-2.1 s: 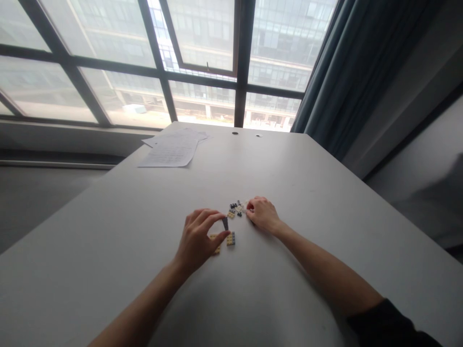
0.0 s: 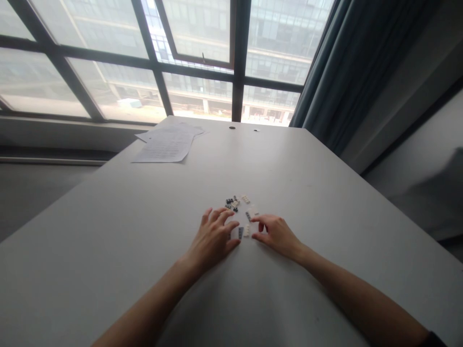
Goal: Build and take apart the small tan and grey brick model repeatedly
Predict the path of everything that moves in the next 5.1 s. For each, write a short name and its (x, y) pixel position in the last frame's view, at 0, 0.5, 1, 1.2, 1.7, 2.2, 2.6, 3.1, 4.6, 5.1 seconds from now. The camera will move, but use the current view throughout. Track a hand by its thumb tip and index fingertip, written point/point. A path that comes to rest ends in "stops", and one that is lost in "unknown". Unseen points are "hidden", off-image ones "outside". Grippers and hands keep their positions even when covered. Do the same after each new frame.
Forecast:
grey brick: (248, 216) (248, 216) (248, 216) (247, 215) (251, 205) (237, 231) stops
white studded brick: (246, 200) (246, 200) (246, 200) (246, 200) (246, 200) (246, 200) (246, 200) (246, 200) (252, 202) (247, 230)
left hand: (237, 238)/(240, 226) (238, 235)/(241, 232) (235, 229)/(235, 225) (232, 224)/(232, 221) (229, 220)/(227, 218) (223, 225)/(227, 220) (230, 237)/(235, 230) (234, 242)/(238, 236) (219, 218)/(220, 216) (232, 243)/(236, 238)
right hand: (252, 235)/(250, 222) (249, 235)/(244, 228) (254, 222)/(248, 210) (251, 219)/(244, 212) (256, 203)/(247, 209) (237, 239)/(234, 228) (246, 238)/(242, 226) (244, 237)/(241, 227) (256, 203)/(248, 206) (249, 235)/(246, 226)

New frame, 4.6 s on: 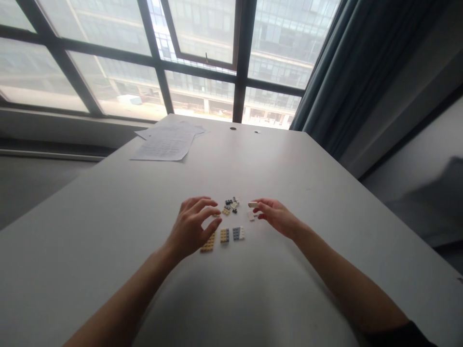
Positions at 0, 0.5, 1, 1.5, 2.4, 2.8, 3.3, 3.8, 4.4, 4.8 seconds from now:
white studded brick: (252, 204) (246, 232) stops
smooth white brick: hidden hidden hidden hidden (232, 198) (243, 247) stops
smooth white brick: (251, 216) (251, 216) (251, 216) (251, 216) (265, 201) (249, 248) stops
left hand: (219, 219)/(220, 217) (231, 245)/(235, 240) (227, 227)/(230, 218) (245, 225)/(243, 214) (226, 196)/(240, 196) (242, 256)/(246, 243) (243, 265)/(247, 256) (243, 265)/(248, 254) (210, 212)/(210, 212) (222, 217)/(212, 214)
right hand: (257, 205)/(249, 208) (249, 238)/(245, 228) (258, 218)/(255, 208) (257, 214)/(253, 207) (271, 201)/(258, 205) (255, 256)/(250, 244) (256, 260)/(249, 253) (256, 259)/(248, 250) (247, 220)/(240, 213) (230, 213)/(222, 211)

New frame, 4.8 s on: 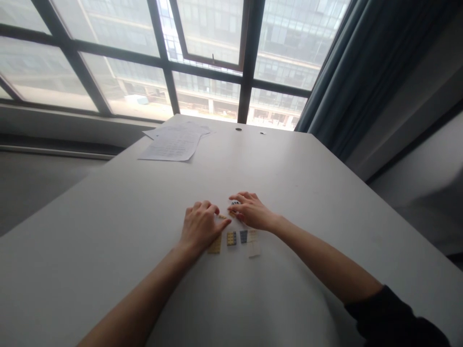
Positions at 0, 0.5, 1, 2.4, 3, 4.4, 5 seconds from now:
tan brick: (221, 217) (222, 211) (223, 205) (197, 240) (200, 239) hidden hidden
tan brick: (232, 214) (233, 214) (249, 208) (203, 238) (203, 238) hidden hidden
small white brick: hidden hidden hidden hidden hidden (258, 205) (254, 227)
left hand: (229, 219)/(218, 215) (225, 218)/(223, 217) (221, 204)/(227, 203) (198, 243)/(200, 233) (201, 241)/(203, 235) (225, 213)/(223, 211) (225, 215)/(224, 212)
right hand: (237, 215)/(229, 213) (236, 217)/(231, 215) (254, 207)/(245, 209) (254, 228)/(252, 220) (271, 232)/(268, 226) (260, 205)/(258, 208) (258, 225)/(256, 225)

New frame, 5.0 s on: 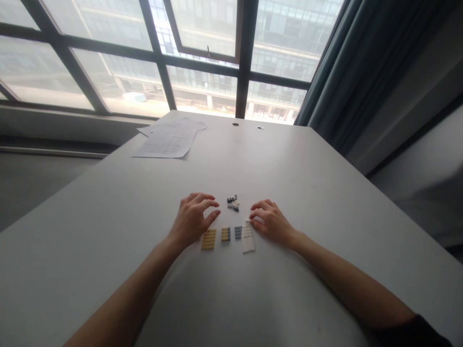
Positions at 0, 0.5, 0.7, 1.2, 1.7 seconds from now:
left hand: (219, 211)/(218, 208) (218, 211)/(217, 209) (220, 209)/(221, 205) (225, 211)/(231, 213) (232, 209)/(227, 211)
right hand: (252, 221)/(251, 221) (252, 221)/(249, 218) (252, 212)/(247, 208) (242, 208)/(237, 208) (234, 194)/(236, 194)

